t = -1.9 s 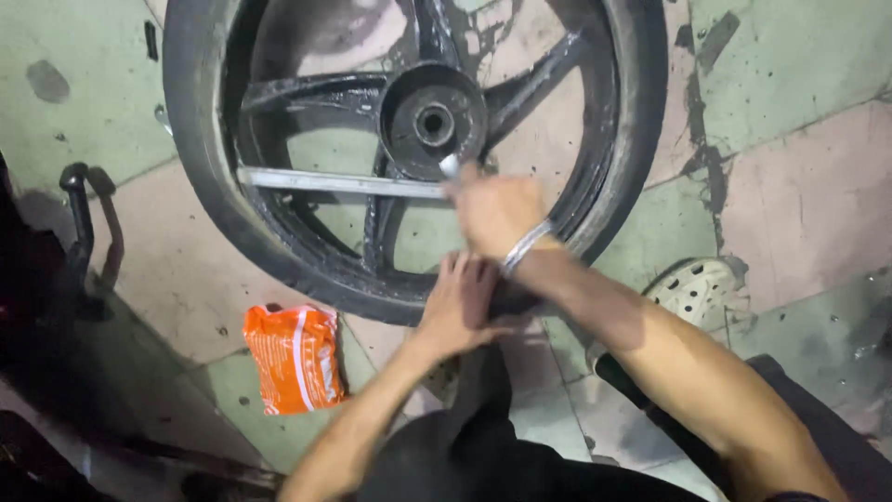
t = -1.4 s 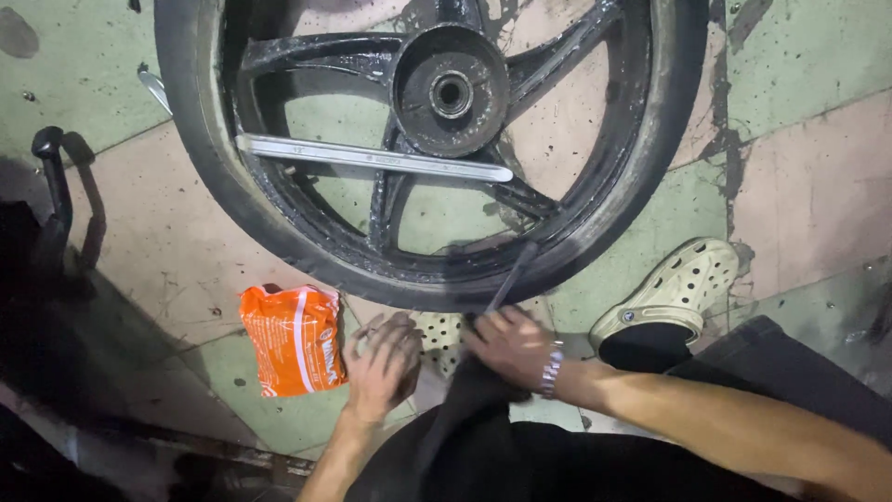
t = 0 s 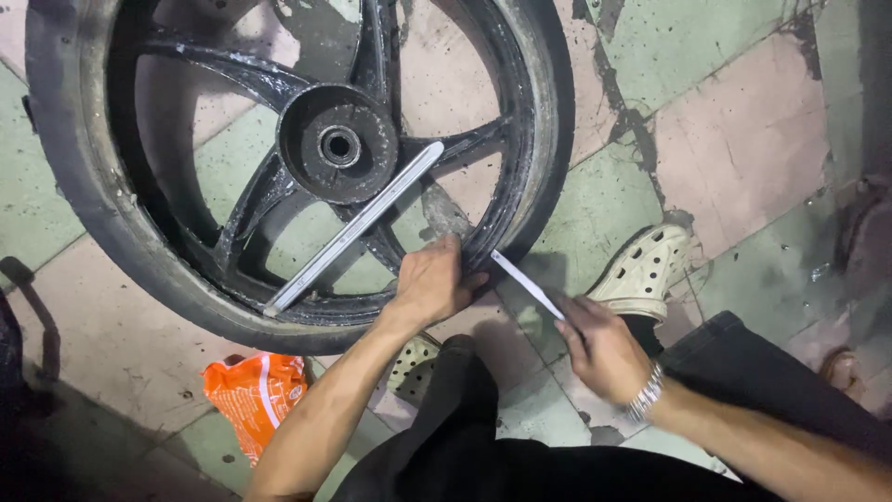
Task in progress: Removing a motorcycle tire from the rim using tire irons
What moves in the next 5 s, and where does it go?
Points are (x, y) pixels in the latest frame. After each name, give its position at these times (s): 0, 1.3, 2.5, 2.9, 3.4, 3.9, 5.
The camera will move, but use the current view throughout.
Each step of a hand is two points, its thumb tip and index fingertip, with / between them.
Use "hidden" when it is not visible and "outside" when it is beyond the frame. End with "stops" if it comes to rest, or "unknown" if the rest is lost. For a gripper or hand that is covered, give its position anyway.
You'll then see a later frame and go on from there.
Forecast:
black motorcycle wheel with tire: (337, 145) (351, 136) (334, 146) (342, 145) (349, 139) (345, 129) (346, 147)
short flat steel tire iron: (538, 293) (505, 303) (521, 298) (378, 210) (374, 270) (323, 229) (609, 136)
wide grooved steel tire iron: (355, 227) (355, 227) (355, 227) (355, 227) (355, 227) (355, 227) (609, 122)
left hand: (484, 283)/(455, 261) (403, 351)/(384, 282) (486, 299)/(455, 257) (437, 345)/(409, 281) (417, 344)/(401, 307) (417, 335)/(407, 304) (451, 333)/(426, 299)
right hand: (555, 322)/(547, 300) (536, 364)/(522, 352) (528, 348)/(510, 289) (398, 235)/(404, 223) (402, 266)/(401, 260) (307, 243)/(288, 220) (643, 160)/(644, 142)

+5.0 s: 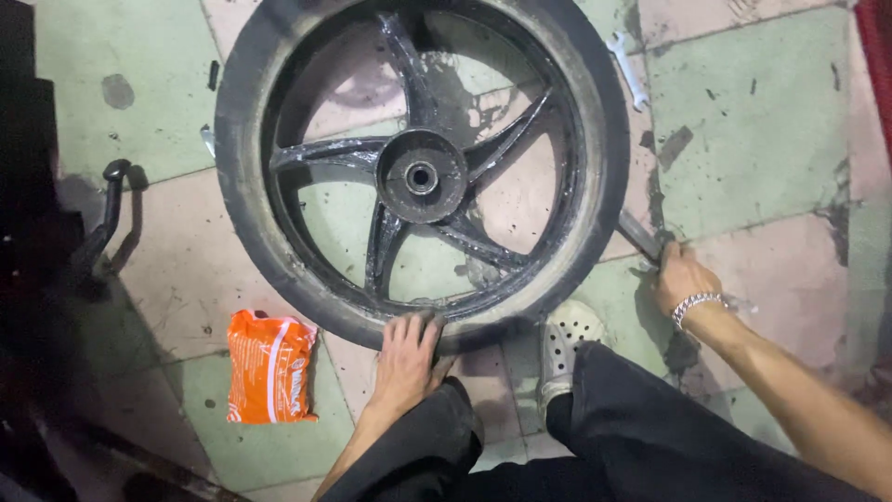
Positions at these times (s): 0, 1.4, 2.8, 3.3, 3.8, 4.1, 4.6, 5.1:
black motorcycle wheel with tire: (421, 177) (431, 205) (464, 229) (454, 236) (462, 242) (459, 244) (453, 254) (452, 255)
short flat steel tire iron: (638, 243) (613, 316) stops
wide grooved steel tire iron: (643, 233) (628, 299) stops
left hand: (450, 361)/(440, 322) (458, 409)/(456, 331) (464, 416)/(459, 400) (474, 430)/(473, 366) (468, 436)/(483, 382) (468, 437)/(484, 394) (465, 447)/(461, 432) (463, 469)/(461, 444)
right hand: (663, 273)/(668, 258) (532, 376)/(506, 355) (535, 419)/(535, 390) (535, 421)/(531, 399) (550, 438)/(516, 396) (529, 439)/(519, 404) (549, 463)/(520, 419) (538, 477)/(517, 438)

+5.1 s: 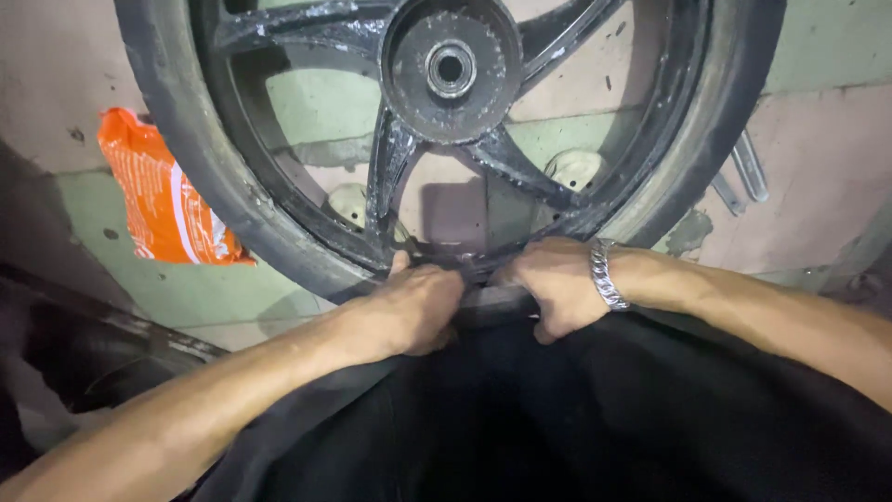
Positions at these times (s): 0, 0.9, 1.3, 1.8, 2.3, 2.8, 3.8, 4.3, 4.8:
black motorcycle wheel with tire: (450, 68) (475, 78) (478, 83) (478, 92) (489, 79) (506, 69) (483, 27) (504, 41) (512, 18)
left hand: (449, 330)/(448, 305) (475, 379)/(469, 343) (476, 372)/(484, 336) (467, 264)/(466, 252) (477, 283)/(479, 258) (496, 280)/(524, 272) (477, 246)/(456, 227) (497, 180)/(489, 172) (570, 220)/(582, 196)
right hand: (534, 345)/(513, 304) (549, 375)/(511, 316) (562, 371)/(519, 313) (550, 347)/(520, 301) (537, 339)/(522, 300) (567, 339)/(543, 309) (551, 314)/(541, 282) (607, 263)/(603, 225) (613, 249)/(615, 216)

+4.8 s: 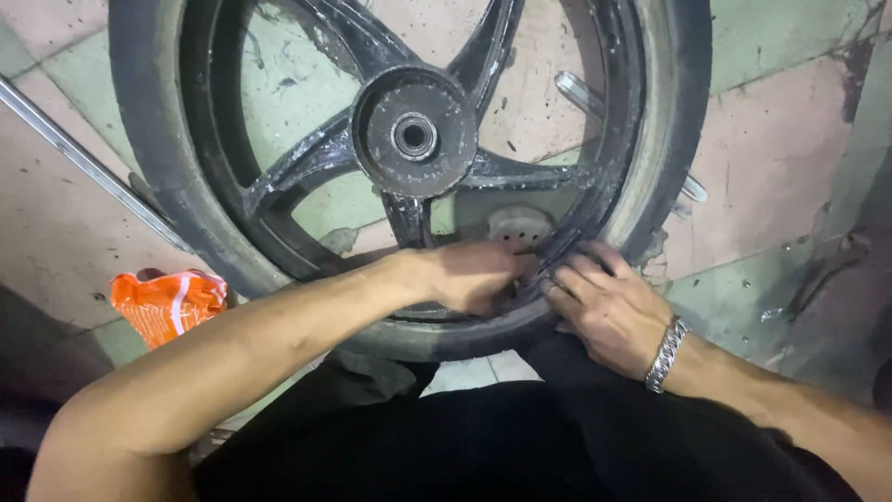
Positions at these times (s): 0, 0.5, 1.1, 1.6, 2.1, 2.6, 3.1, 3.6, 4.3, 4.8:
black motorcycle wheel with tire: (414, 135) (408, 137) (403, 141) (400, 129) (401, 113) (406, 116) (398, 124) (396, 120) (387, 110) (392, 79)
black rubber inner tube: hidden hidden hidden (532, 288) (518, 266) (515, 274) (523, 290) (537, 265) (541, 282) (504, 276)
left hand: (507, 306)/(517, 278) (534, 314)/(515, 296) (513, 311)/(490, 306) (489, 286)/(473, 293) (517, 285)/(515, 261) (509, 292)/(523, 270) (515, 298)/(530, 289) (531, 275)/(532, 270) (555, 255)/(506, 271) (533, 237)/(508, 258)
right hand: (559, 324)/(553, 293) (550, 316)/(552, 302) (543, 335)/(542, 313) (572, 328)/(556, 292) (532, 307)/(544, 271) (540, 318)/(549, 275) (550, 321)/(542, 287) (549, 325)/(541, 271) (570, 321)/(561, 305) (562, 311)/(552, 289)

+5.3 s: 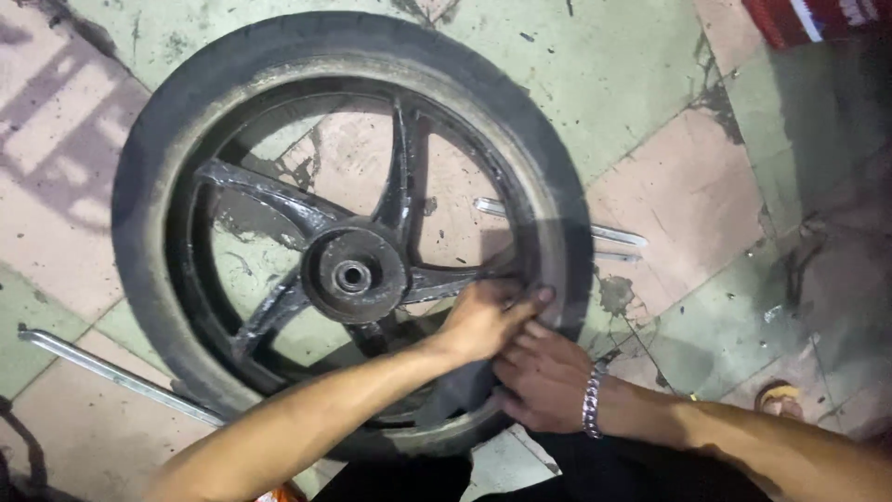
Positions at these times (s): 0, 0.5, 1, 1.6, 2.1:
black motorcycle wheel with tire: (353, 275) (375, 275) (379, 316) (366, 328) (368, 304)
black rubber inner tube: (477, 376) (516, 346) (500, 345) (476, 365) (476, 365)
left hand: (554, 293)/(532, 316) (569, 287)/(546, 311) (477, 358)/(443, 389) (437, 387)/(428, 388) (340, 482)/(356, 454)
right hand: (496, 396)/(506, 373) (526, 386)/(533, 374) (550, 419)/(568, 406) (520, 395)/(543, 389) (540, 418)/(527, 376)

